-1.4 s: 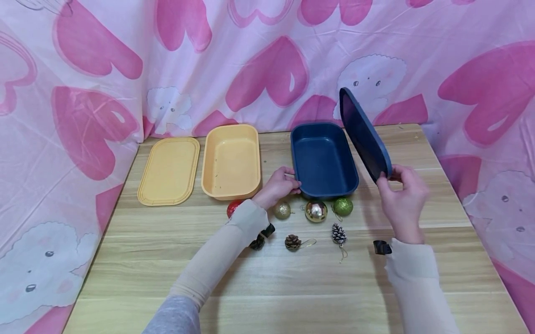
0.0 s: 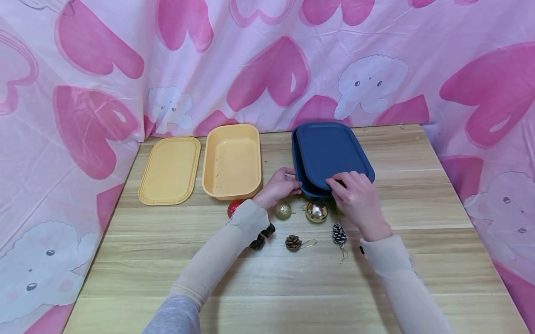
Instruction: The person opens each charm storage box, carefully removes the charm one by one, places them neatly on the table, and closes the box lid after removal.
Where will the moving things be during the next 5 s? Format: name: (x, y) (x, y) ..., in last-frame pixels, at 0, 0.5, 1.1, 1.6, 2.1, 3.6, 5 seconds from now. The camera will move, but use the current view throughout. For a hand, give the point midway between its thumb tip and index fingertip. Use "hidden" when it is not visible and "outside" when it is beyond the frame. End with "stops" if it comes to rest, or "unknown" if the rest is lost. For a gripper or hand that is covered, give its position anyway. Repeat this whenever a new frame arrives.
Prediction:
dark blue box lid: (334, 156) (328, 158) (326, 158) stops
right hand: (332, 183) (321, 188) (321, 190) (321, 193) (323, 192) (360, 175) (335, 171)

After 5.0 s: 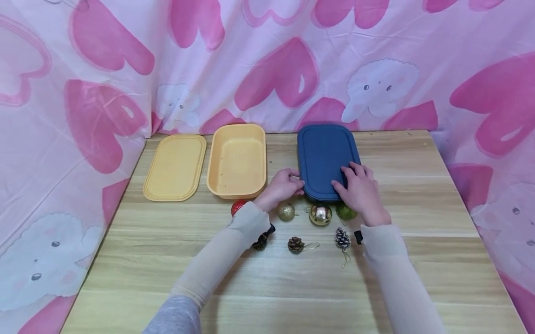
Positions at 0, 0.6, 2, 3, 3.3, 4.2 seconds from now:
left hand: (304, 180) (256, 175) unknown

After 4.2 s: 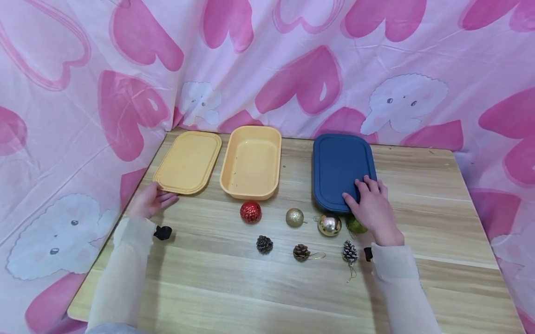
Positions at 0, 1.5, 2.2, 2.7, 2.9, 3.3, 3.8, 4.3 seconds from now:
yellow box lid: (189, 162) (187, 161) (182, 156) (182, 151) (184, 150) (193, 148) (207, 145) (215, 146)
left hand: (164, 186) (175, 183) (166, 175) (168, 174) (168, 175) (173, 175) (183, 170) (203, 165)

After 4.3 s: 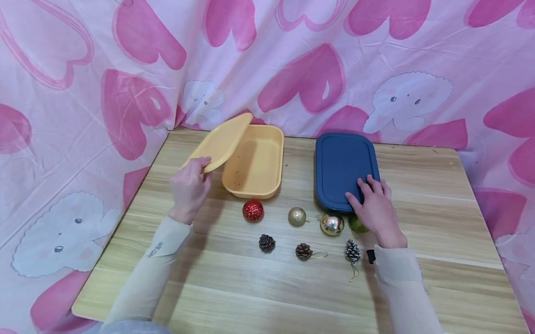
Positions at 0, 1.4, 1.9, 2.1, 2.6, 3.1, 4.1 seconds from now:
yellow box lid: (218, 145) (247, 152) (251, 153) (252, 155) (253, 157) (254, 158) hidden
left hand: (206, 163) (246, 174) (251, 177) (251, 179) (257, 187) (258, 194) unknown

